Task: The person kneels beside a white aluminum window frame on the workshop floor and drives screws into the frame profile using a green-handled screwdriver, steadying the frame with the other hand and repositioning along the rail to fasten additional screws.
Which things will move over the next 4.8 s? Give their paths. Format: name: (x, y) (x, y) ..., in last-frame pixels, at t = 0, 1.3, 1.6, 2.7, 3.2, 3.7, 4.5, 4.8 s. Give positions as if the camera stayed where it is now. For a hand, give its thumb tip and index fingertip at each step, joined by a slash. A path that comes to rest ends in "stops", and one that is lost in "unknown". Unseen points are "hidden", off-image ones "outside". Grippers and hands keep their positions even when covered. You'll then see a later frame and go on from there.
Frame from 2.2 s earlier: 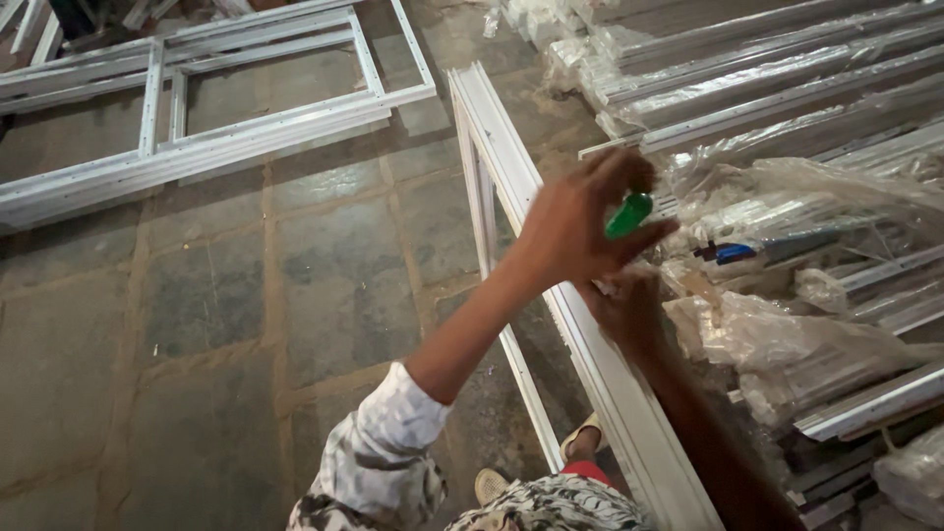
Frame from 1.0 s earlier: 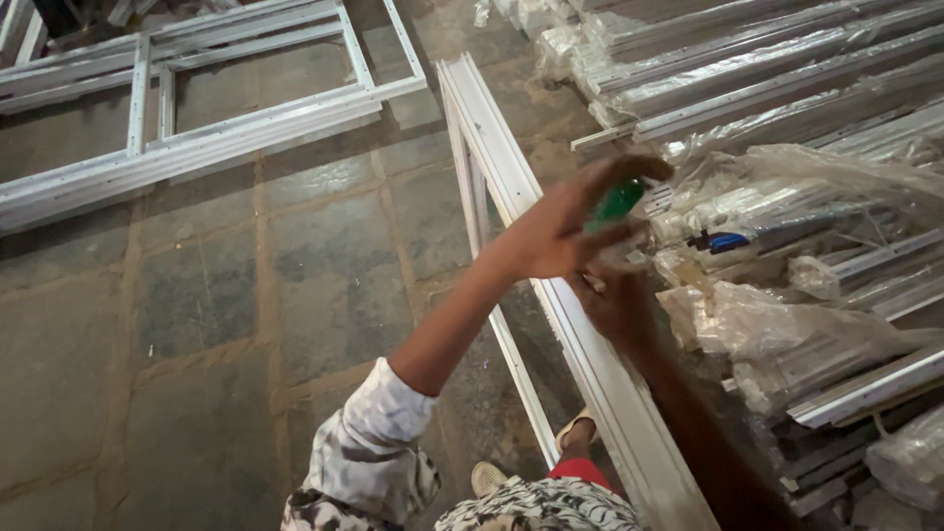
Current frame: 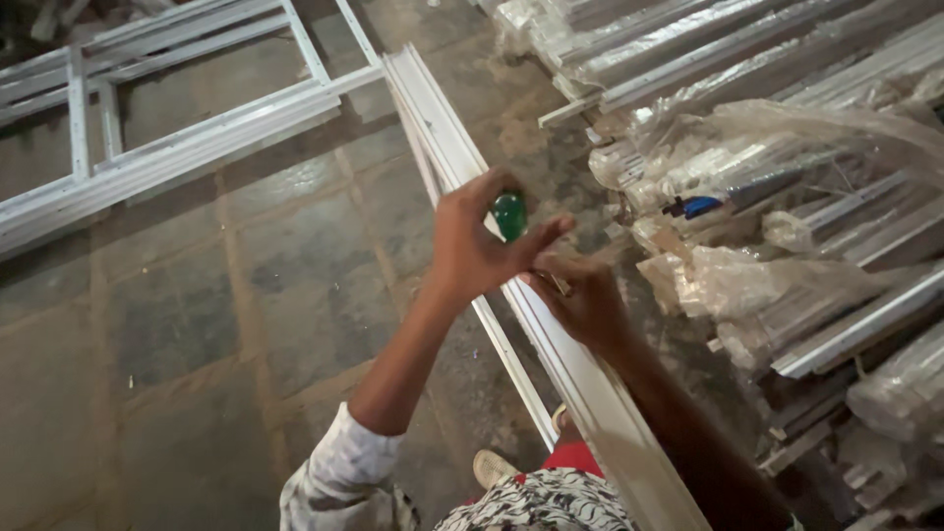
green-handled screwdriver: (510, 220) (524, 291) (522, 277) (417, 233) (470, 303) (467, 307) (474, 235) (432, 246)
left hand: (565, 227)/(521, 198) outside (492, 327)/(467, 241) (443, 201)/(440, 192) (506, 285)/(461, 254) (504, 281)/(456, 251) (521, 214)/(471, 182) (483, 229)/(433, 189)
right hand: (529, 278)/(534, 268) (505, 325)/(506, 315) (509, 313)/(506, 301) (523, 312)/(525, 305) (534, 342)/(538, 333) (533, 339)/(536, 331) (536, 176)/(540, 166) (464, 185)/(469, 172)

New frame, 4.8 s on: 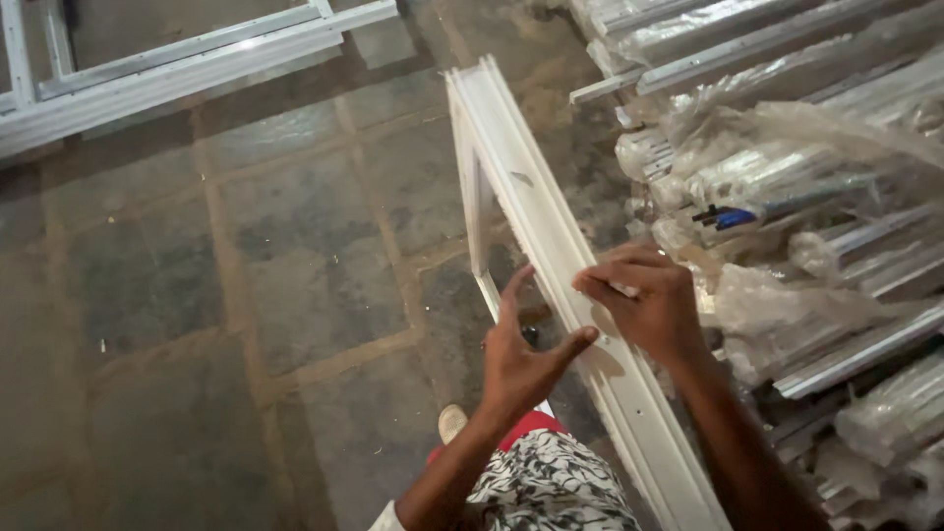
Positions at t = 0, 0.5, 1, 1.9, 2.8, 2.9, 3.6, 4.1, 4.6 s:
green-handled screwdriver: (528, 338) (513, 370) (539, 371) (766, 309) (703, 282) (691, 305) (654, 281) (688, 291) (654, 282)
left hand: (594, 334)/(525, 263) (582, 372)/(511, 292) (605, 372)/(534, 296) (773, 332)/(870, 291) (753, 291)/(780, 234) (745, 282)/(763, 230) (670, 287)/(672, 220) (654, 327)/(659, 306) (628, 311)/(614, 303)
right hand: (577, 281)/(585, 267) (572, 335)/(566, 319) (603, 339)/(602, 325) (650, 305)/(650, 277) (627, 299)/(638, 277) (611, 305)/(622, 300) (764, 307)/(761, 210) (684, 281)/(699, 237) (682, 335)/(677, 265)

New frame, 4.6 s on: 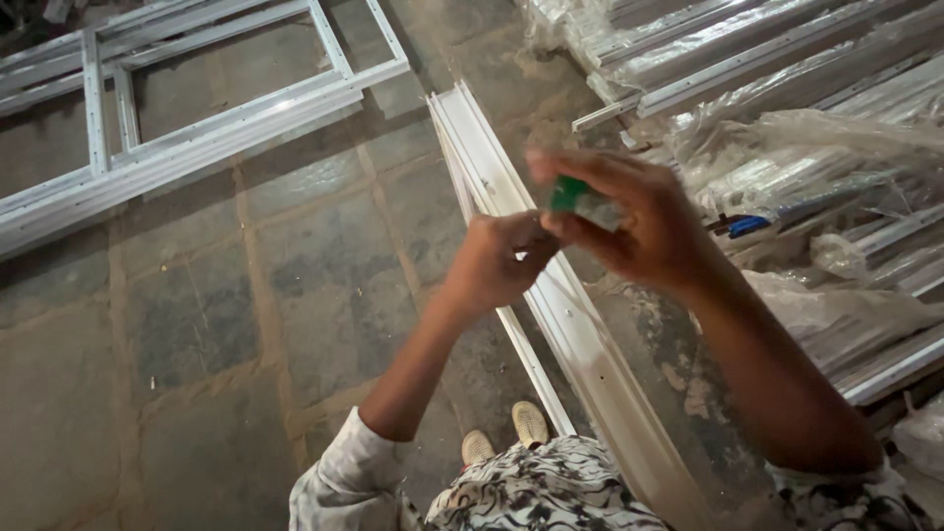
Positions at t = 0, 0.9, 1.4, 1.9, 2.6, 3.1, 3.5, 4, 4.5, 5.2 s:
green-handled screwdriver: (562, 202) (555, 201) (531, 212) (537, 211) (531, 224) (531, 217) (525, 219) (518, 222) (539, 234) (505, 218)
left hand: (563, 244)/(551, 239) (548, 249)/(547, 242) (538, 258)/(545, 242) (535, 268)/(539, 254) (525, 269)/(531, 256) (532, 231)/(536, 188) (556, 236)/(552, 219) (552, 217)/(541, 188) (551, 222)/(549, 195) (540, 220)/(531, 186)
right hand: (558, 218)/(551, 166) (527, 209)/(546, 185) (513, 242)/(523, 213) (534, 176)/(545, 219) (484, 161)/(483, 191) (537, 162)/(540, 222) (523, 220)/(531, 219) (506, 197)/(483, 194) (566, 177)/(538, 207) (514, 191)/(501, 194)

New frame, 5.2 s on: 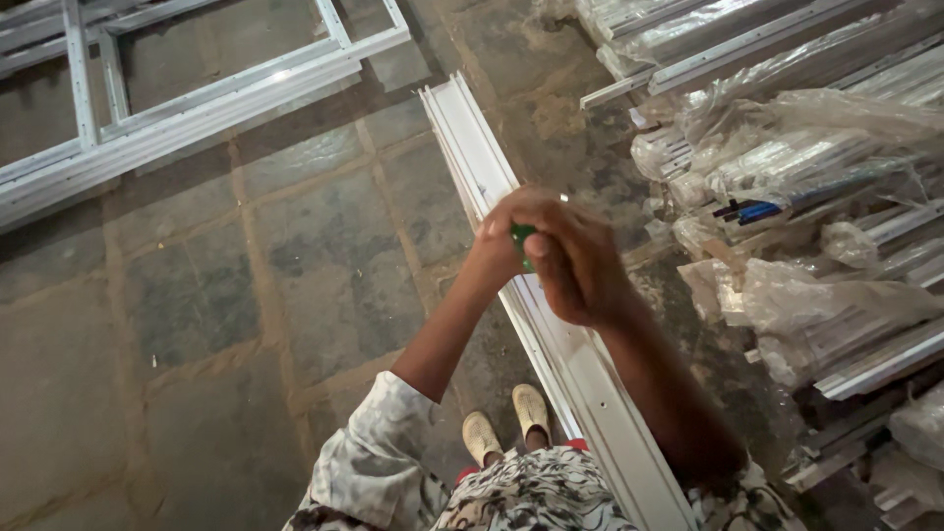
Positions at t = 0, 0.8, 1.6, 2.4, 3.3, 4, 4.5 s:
green-handled screwdriver: (525, 246) (543, 236) (579, 241) (576, 241) (600, 205) hidden hidden
left hand: (560, 239)/(553, 203) (474, 174)/(561, 163) (659, 210)/(612, 238) (661, 294)/(597, 263) (674, 248)/(612, 241) (668, 197)/(599, 228) (658, 199)/(574, 244)
right hand: (542, 243)/(525, 235) (557, 234)/(528, 203) (501, 248)/(497, 221) (515, 247)/(504, 225) (527, 228)/(515, 214) (542, 221)/(525, 212) (591, 202)/(553, 194)

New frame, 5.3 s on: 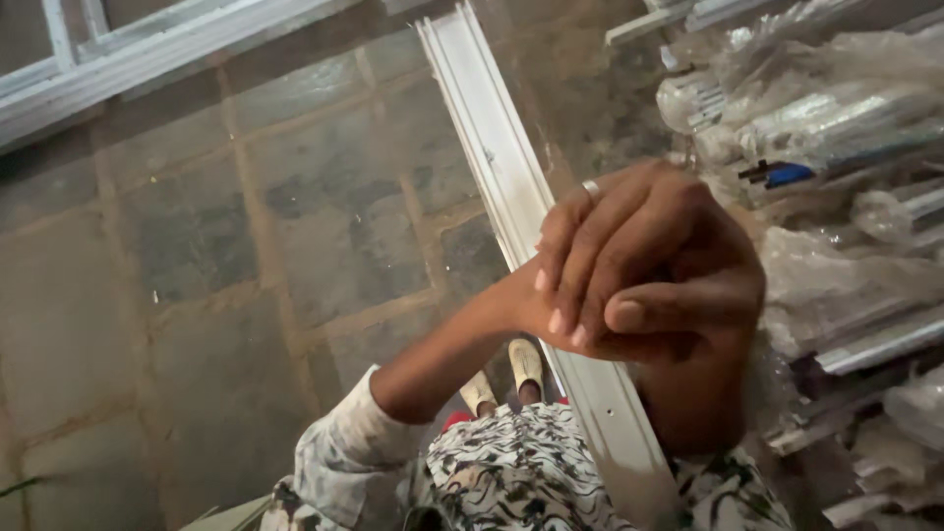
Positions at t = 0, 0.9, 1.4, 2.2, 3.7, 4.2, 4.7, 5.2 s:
green-handled screwdriver: hidden (557, 252) (567, 252) (586, 252) hidden hidden (582, 271) hidden
left hand: (626, 316)/(626, 280) (593, 312)/(605, 243) (567, 279)/(608, 244) (605, 294)/(631, 262) (601, 412)/(634, 247) (665, 364)/(573, 318) (532, 283)/(555, 211) (549, 296)/(548, 286)
right hand: (628, 309)/(610, 328) (530, 198)/(530, 209) (538, 243)/(534, 256) (531, 258)/(504, 180) (685, 220)/(637, 289) (639, 252)/(586, 289) (639, 260)/(576, 268) (578, 304)/(627, 304)

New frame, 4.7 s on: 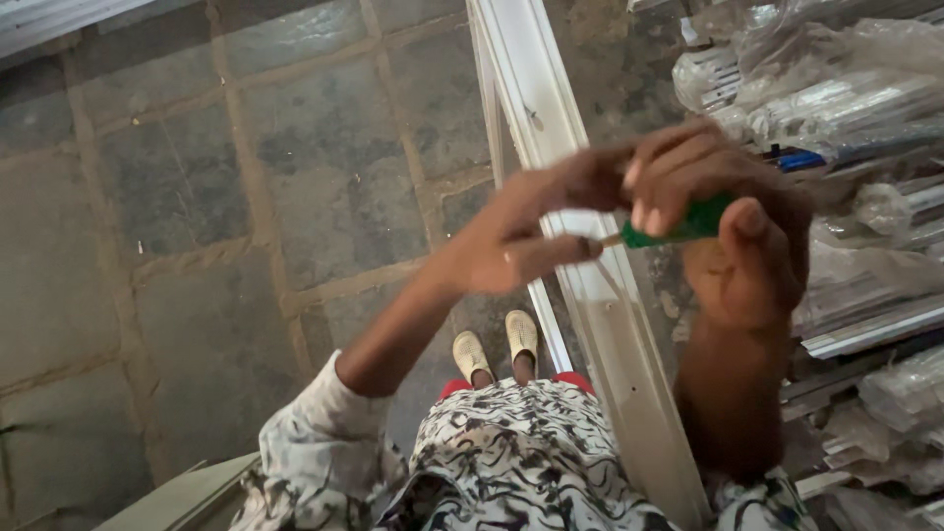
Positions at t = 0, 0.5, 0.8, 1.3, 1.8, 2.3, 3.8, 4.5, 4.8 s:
green-handled screwdriver: (664, 224) hidden hidden hidden hidden (670, 167) hidden hidden (660, 171)
left hand: (598, 236)/(630, 161) (602, 255)/(602, 244) (605, 260)/(610, 245) (594, 245)/(601, 236) (606, 243)/(622, 233) (604, 235)/(622, 225) (601, 242)/(609, 233) (590, 223)/(600, 221) (567, 210)/(596, 173)
right hand: (752, 210)/(661, 219) (685, 252)/(720, 260) (694, 184)/(696, 252) (704, 221)/(728, 244) (670, 244)/(698, 253) (695, 213)/(684, 217) (711, 200)/(690, 225) (662, 166)/(656, 198) (632, 134)/(624, 184)

